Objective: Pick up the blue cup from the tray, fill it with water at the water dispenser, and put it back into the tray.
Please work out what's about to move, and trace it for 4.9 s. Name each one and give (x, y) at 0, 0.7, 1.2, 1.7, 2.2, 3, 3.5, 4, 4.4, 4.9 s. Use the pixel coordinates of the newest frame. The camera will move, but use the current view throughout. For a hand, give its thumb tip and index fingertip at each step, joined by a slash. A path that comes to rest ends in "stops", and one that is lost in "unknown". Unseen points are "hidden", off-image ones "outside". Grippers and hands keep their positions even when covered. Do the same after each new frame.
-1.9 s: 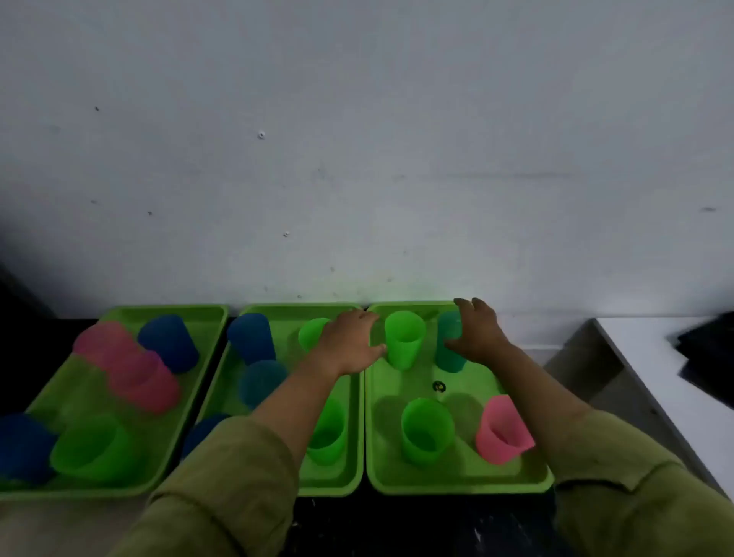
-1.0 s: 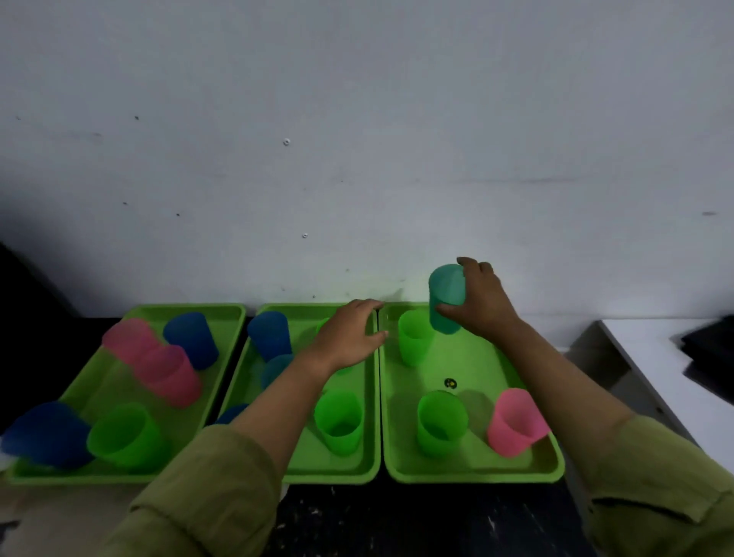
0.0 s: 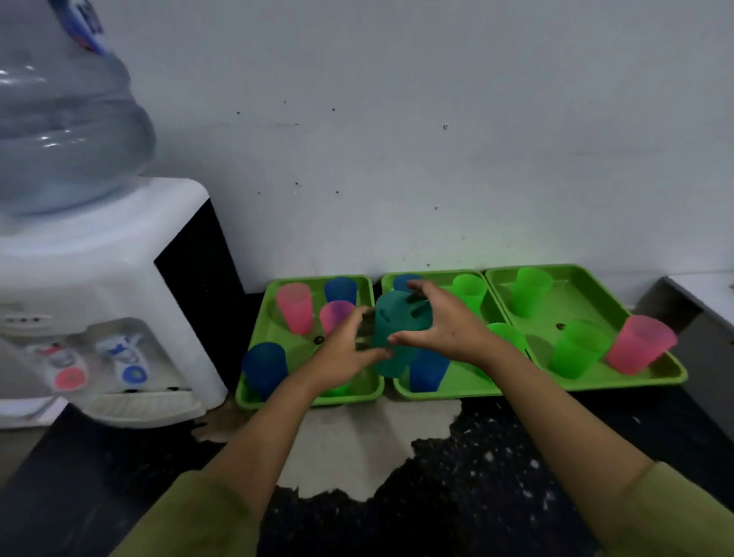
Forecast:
teal plastic cup: (400, 331) (244, 398) (148, 434) (145, 403) (148, 394) (154, 393) stops
blue and white tap lever: (126, 361) (126, 361) (126, 361) (126, 361) (126, 361) (137, 364) (162, 352) stops
left hand: (391, 352)/(385, 314) (242, 416)/(235, 377) (147, 446)/(145, 407) (145, 417)/(138, 383) (145, 411)/(140, 372) (151, 412)/(144, 374) stops
right hand: (388, 343)/(404, 284) (287, 346)/(292, 348) (160, 345)/(194, 319) (154, 343)/(185, 323) (161, 364)/(167, 362) (124, 374)/(120, 386) (143, 337)/(150, 342) (145, 328)/(171, 301) (143, 328)/(170, 304) (143, 322)/(170, 316)

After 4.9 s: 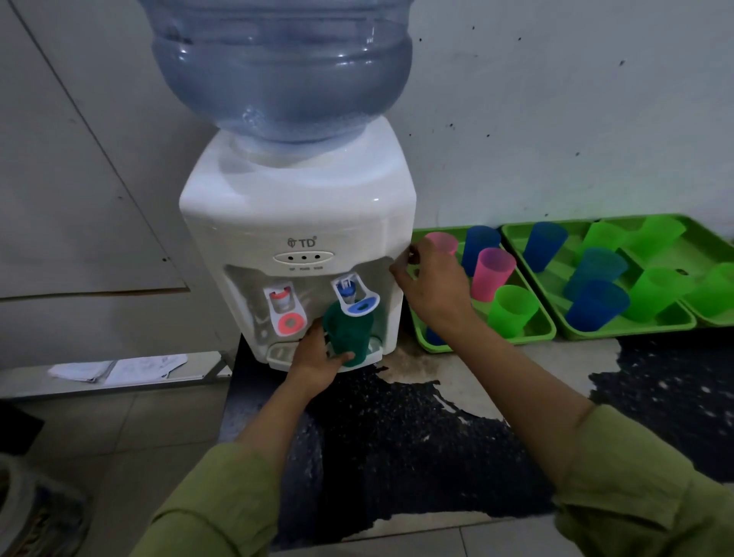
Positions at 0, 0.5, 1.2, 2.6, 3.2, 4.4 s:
teal plastic cup: (349, 332) (350, 336) (352, 341) (557, 249) (665, 195) (686, 244)
left hand: (353, 354)/(333, 319) (352, 354)/(330, 320) (359, 359)/(338, 327) (610, 266)/(577, 243) (727, 197)/(685, 179) (723, 247)/(694, 223)
right hand: (393, 261)/(409, 255) (365, 307)/(379, 317) (380, 306)/(383, 310) (657, 247)/(650, 226) outside/(732, 194) (727, 258)/(721, 244)

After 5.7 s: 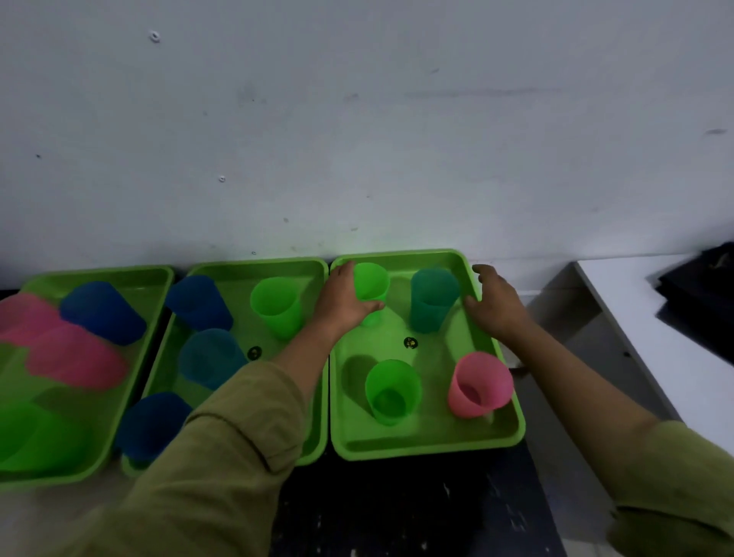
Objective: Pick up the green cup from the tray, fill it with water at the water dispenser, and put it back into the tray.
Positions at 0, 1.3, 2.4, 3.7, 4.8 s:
green plastic cup: (369, 291) outside outside outside outside
left hand: (383, 303)/(350, 260) outside outside outside outside
right hand: (466, 298)/(475, 268) outside outside outside outside

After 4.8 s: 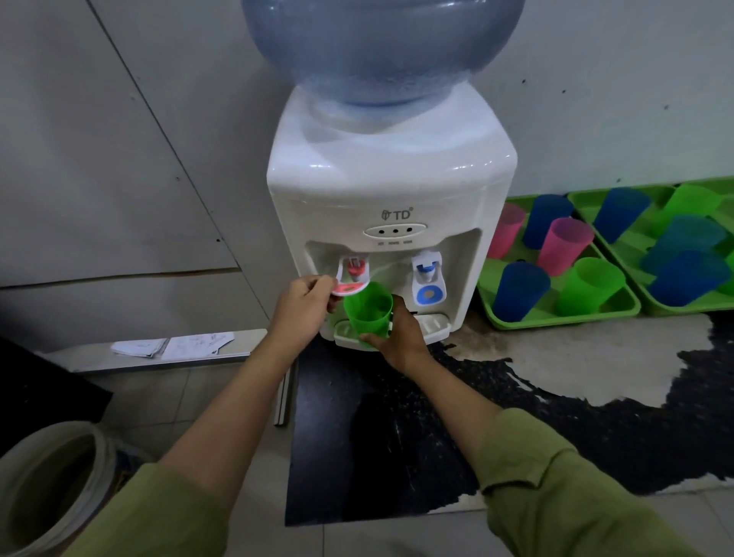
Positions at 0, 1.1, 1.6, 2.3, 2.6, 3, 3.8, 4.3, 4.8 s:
green plastic cup: (369, 312) (370, 316) (378, 323) (496, 348) (659, 338) outside outside outside outside
red and white tap lever: (352, 277) (362, 291) stops
left hand: (332, 280)/(348, 296) (350, 297)/(342, 317) (347, 299)/(346, 306) (438, 358)/(435, 367) (570, 347)/(568, 362) (718, 284)/(713, 303) outside outside outside
right hand: (359, 338)/(381, 299) (359, 338)/(379, 301) (366, 341)/(384, 312) (486, 378)/(502, 336) (653, 373)/(664, 322) outside outside outside outside

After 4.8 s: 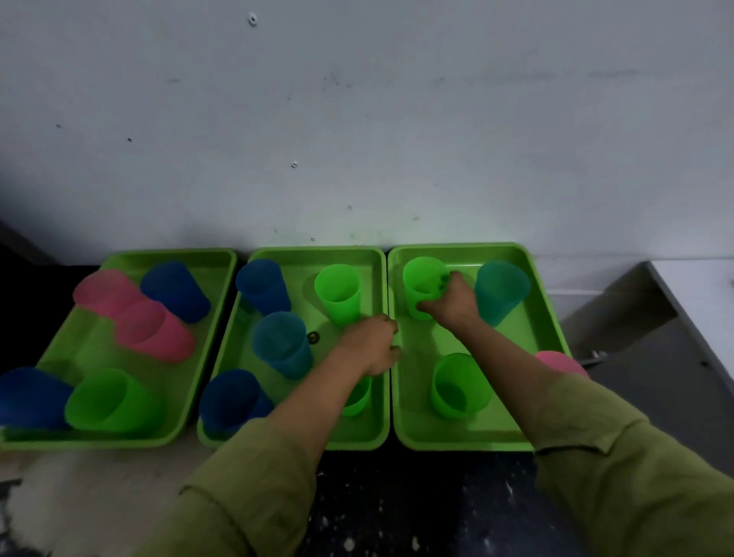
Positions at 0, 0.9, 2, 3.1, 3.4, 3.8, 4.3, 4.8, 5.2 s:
green plastic cup: (460, 386) (453, 385) (157, 406) outside outside outside outside outside outside
left hand: (402, 346)/(396, 326) (387, 361)/(383, 335) (124, 460)/(113, 390) outside outside outside outside outside outside
right hand: (417, 306)/(445, 282) (438, 411)/(445, 348) (88, 399)/(153, 354) outside outside outside outside outside outside

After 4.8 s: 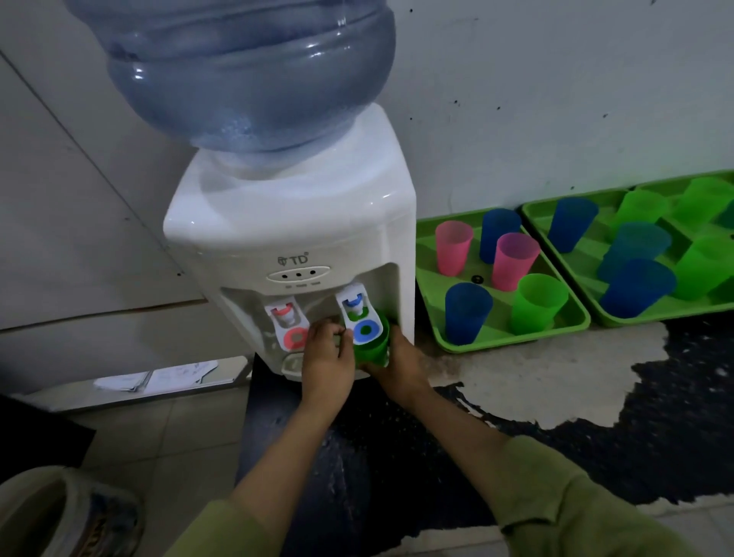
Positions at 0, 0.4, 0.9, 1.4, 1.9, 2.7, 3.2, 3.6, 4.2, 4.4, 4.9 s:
green plastic cup: (372, 342) (370, 342) (369, 338) (368, 338) (368, 339) (372, 342) (381, 352) (417, 364) (661, 361) outside outside
left hand: (346, 330)/(343, 336) (340, 335)/(343, 343) (324, 322)/(332, 335) (323, 323)/(329, 338) (331, 327)/(341, 339) (343, 320)/(338, 331) (342, 335)/(343, 333) (371, 366)/(371, 360) (605, 373)/(595, 367) (675, 366)/(663, 357) outside/(718, 304)
right hand: (357, 363)/(375, 331) (357, 366)/(375, 329) (359, 366)/(378, 328) (359, 365)/(377, 329) (359, 366)/(378, 328) (359, 365)/(378, 330) (370, 376)/(389, 347) (407, 392)/(425, 354) (660, 395)/(666, 349) (731, 374)/outside outside

